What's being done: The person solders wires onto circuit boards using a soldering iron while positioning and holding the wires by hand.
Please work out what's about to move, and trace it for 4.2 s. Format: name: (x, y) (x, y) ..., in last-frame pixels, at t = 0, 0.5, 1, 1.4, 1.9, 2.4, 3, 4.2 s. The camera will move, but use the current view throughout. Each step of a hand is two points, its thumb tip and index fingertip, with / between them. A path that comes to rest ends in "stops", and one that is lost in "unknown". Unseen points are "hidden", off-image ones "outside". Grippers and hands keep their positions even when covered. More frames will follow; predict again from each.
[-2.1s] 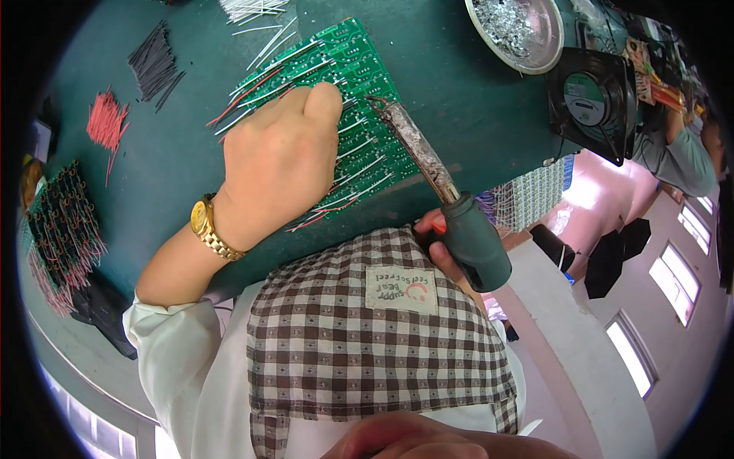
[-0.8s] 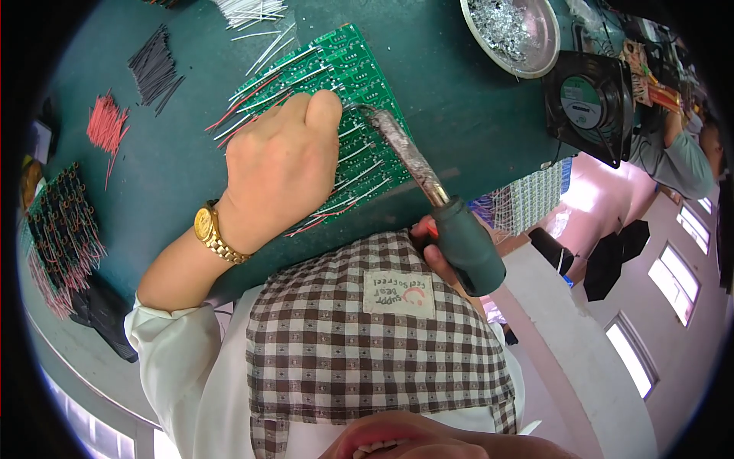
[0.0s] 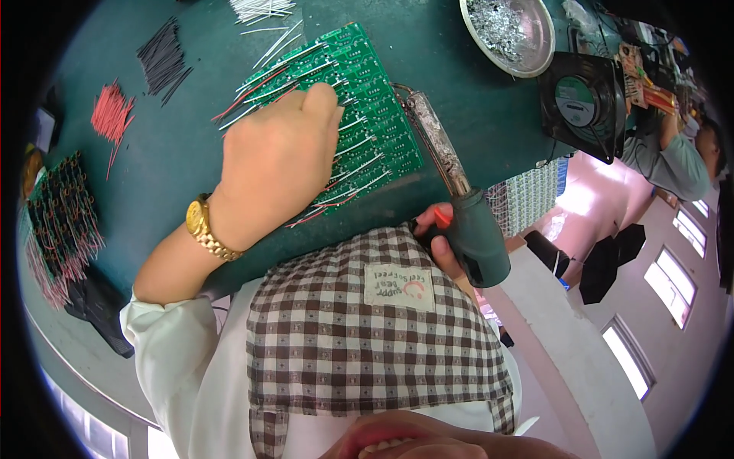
dark green soldering gun: (470, 209) (457, 203) (486, 203) (575, 150) (472, 193) (456, 178) (493, 212) (458, 202)
small bunch of black wires: (343, 103) (343, 99) (343, 94) (343, 90) (334, 86) (338, 87) stops
left hand: (327, 112)/(314, 117) (338, 119)/(332, 115) (336, 145)/(333, 148) (338, 111)/(324, 120) (326, 103)/(314, 108) (329, 94)/(317, 98) (324, 103)/(312, 104) (319, 102)/(307, 104)
right hand: (429, 239)/(425, 214) (427, 234)/(425, 212) (439, 231)/(445, 203) (532, 174)/(543, 145) (434, 226)/(434, 201) (418, 217)/(426, 190) (447, 240)/(455, 201) (423, 237)/(427, 205)

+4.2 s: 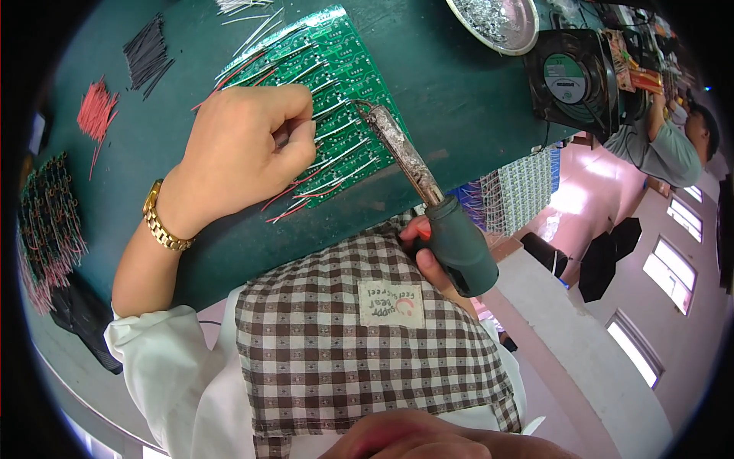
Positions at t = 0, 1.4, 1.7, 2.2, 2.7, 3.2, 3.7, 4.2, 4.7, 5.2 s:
dark green soldering gun: (445, 216) (471, 210) (571, 208) (559, 150) (522, 129) (526, 122) (520, 149) (519, 132) (519, 149) (521, 158)
left hand: (299, 128)/(287, 131) (303, 124)/(289, 126) (301, 124)/(288, 130) (306, 126)/(295, 129) (277, 87)/(274, 82) (348, 143)/(352, 140) (339, 133)/(343, 125) (338, 125)/(340, 116) (335, 126)/(335, 126) (327, 93)/(325, 92)
right hand: (412, 254)/(414, 221) (428, 247)/(434, 210) (516, 235)/(533, 190) (506, 166)/(518, 141) (496, 156)/(490, 134) (502, 153)/(496, 125) (498, 174)/(492, 140) (492, 170)/(485, 134) (494, 186)/(487, 144) (485, 194)/(489, 155)

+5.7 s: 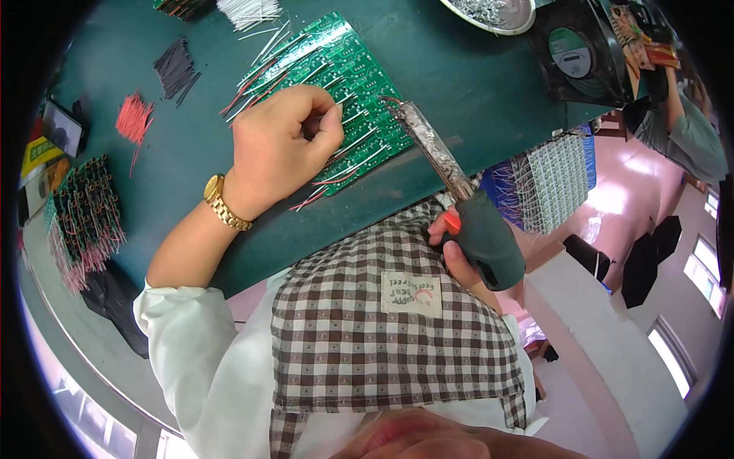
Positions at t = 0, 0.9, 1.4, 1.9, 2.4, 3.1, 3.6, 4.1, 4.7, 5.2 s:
dark green soldering gun: (473, 209) (477, 215) (473, 214) (474, 223) (494, 222) (498, 235) (487, 234) (498, 235) (478, 237) (479, 237)
small bunch of black wires: (339, 103) (351, 122) (353, 120) (354, 118) (354, 120) (363, 138) (371, 140) (374, 145) (377, 151) (378, 151)
left hand: (334, 111)/(329, 112) (346, 129)/(341, 131) (345, 126)/(339, 128) (346, 124)/(340, 128) (346, 124)/(340, 128) (350, 135)/(347, 137) (359, 143)/(355, 143) (371, 166)/(364, 165) (367, 156)/(360, 159) (367, 156)/(360, 159)
right hand: (444, 240)/(440, 217) (453, 252)/(448, 220) (448, 253)/(445, 220) (455, 249)/(449, 227) (463, 238)/(462, 224) (463, 258)/(464, 228) (460, 266)/(457, 240) (466, 264)/(463, 239) (456, 272)/(455, 243) (454, 271)/(454, 240)

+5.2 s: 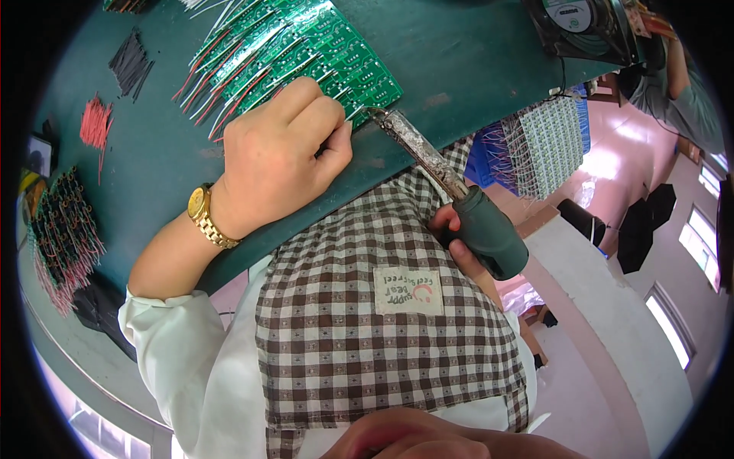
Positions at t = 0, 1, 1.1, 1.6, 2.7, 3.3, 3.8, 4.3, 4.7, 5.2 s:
dark green soldering gun: (473, 207) (502, 189) (500, 186) (489, 181) (472, 160) (473, 128) (468, 132) (461, 139) (460, 148) (464, 153)
small bunch of red wires: hidden hidden hidden hidden (107, 151) (234, 44) (242, 55) (247, 49) (245, 45) (246, 39)
left hand: (338, 124)/(329, 128) (308, 143)/(296, 144) (290, 146)/(278, 148) (107, 125)/(104, 125) (99, 165)/(98, 163) (218, 63)/(214, 56) (232, 70)/(223, 78) (242, 66)/(226, 74) (242, 62)/(223, 71) (242, 60)/(222, 65)
right hand: (448, 245)/(445, 212) (466, 228)/(466, 198) (465, 226)/(467, 195) (457, 218)/(457, 185) (446, 200)/(441, 172) (444, 199)/(433, 143) (446, 208)/(432, 151) (434, 209)/(424, 160) (434, 213)/(433, 173) (430, 231)/(427, 178)

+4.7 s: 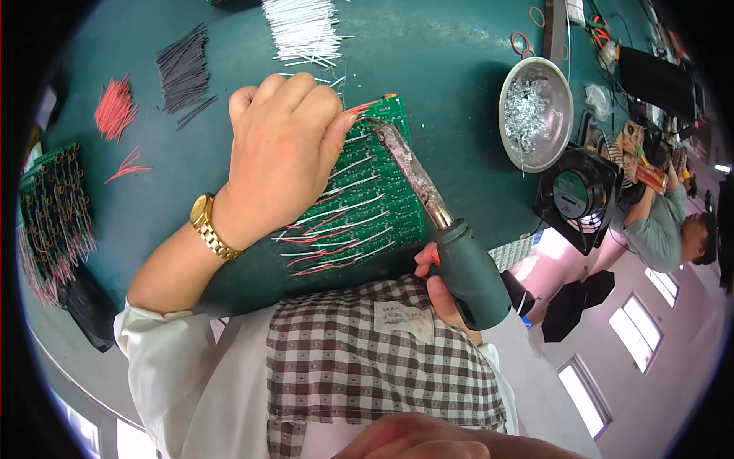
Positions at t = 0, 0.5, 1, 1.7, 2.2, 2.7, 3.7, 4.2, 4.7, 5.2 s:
dark green soldering gun: (454, 240) (454, 243) (467, 244) (458, 237) (470, 240) (467, 237) (469, 241) (483, 229) (466, 185) (509, 200)
small bunch of red wires: (357, 109) (360, 105) (354, 106) (355, 105) (355, 103) (355, 98) (363, 127) (360, 133) (389, 243) (379, 212)
left hand: (346, 121)/(329, 121) (347, 119)/(332, 116) (345, 117)/(328, 117) (344, 116)/(328, 114) (346, 114)/(327, 112) (346, 111)/(328, 108) (357, 137)/(332, 142) (354, 145)/(334, 148) (382, 245)/(370, 241) (375, 226)/(361, 219)
right hand: (423, 278)/(429, 250) (414, 287)/(424, 251) (427, 280)/(434, 244) (417, 278)/(423, 249) (427, 278)/(440, 240) (425, 280)/(436, 236) (435, 274)/(436, 250) (444, 270)/(448, 229) (418, 239)/(434, 203) (454, 223)/(472, 192)

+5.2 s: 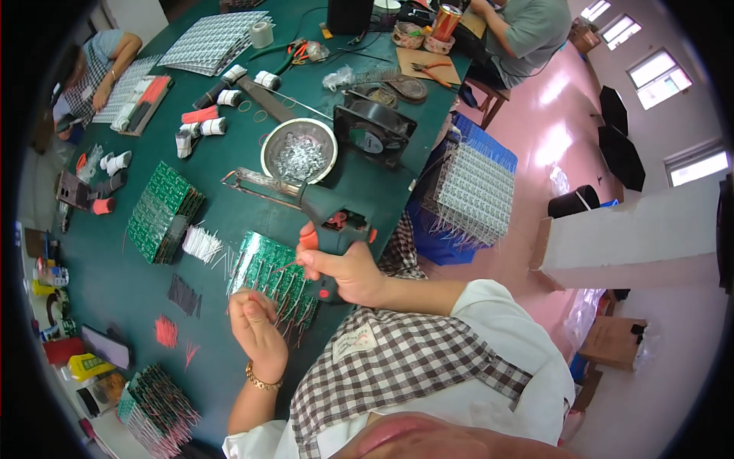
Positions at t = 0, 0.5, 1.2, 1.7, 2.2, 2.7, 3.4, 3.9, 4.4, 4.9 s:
dark green soldering gun: (321, 211) (297, 240) (302, 247) (336, 239) (335, 202) (352, 240) (355, 254) (352, 253) (352, 243) (357, 242)
small bunch of red wires: (262, 294) (275, 289) (290, 299) (305, 290) (264, 259) (257, 257) stops
left hand: (256, 300)/(268, 304) (270, 290)/(276, 291) (292, 298)/(291, 294) (296, 295)/(296, 288) (263, 271)/(261, 268) (257, 264)/(252, 269) stops
right hand: (303, 260)/(300, 235) (286, 291)/(282, 274) (291, 295)/(286, 284) (316, 298)/(309, 266) (337, 255)/(329, 230) (359, 285)/(345, 260) (363, 295)/(358, 287) (359, 295)/(354, 287) (353, 287)/(350, 277) (358, 287)/(352, 265)

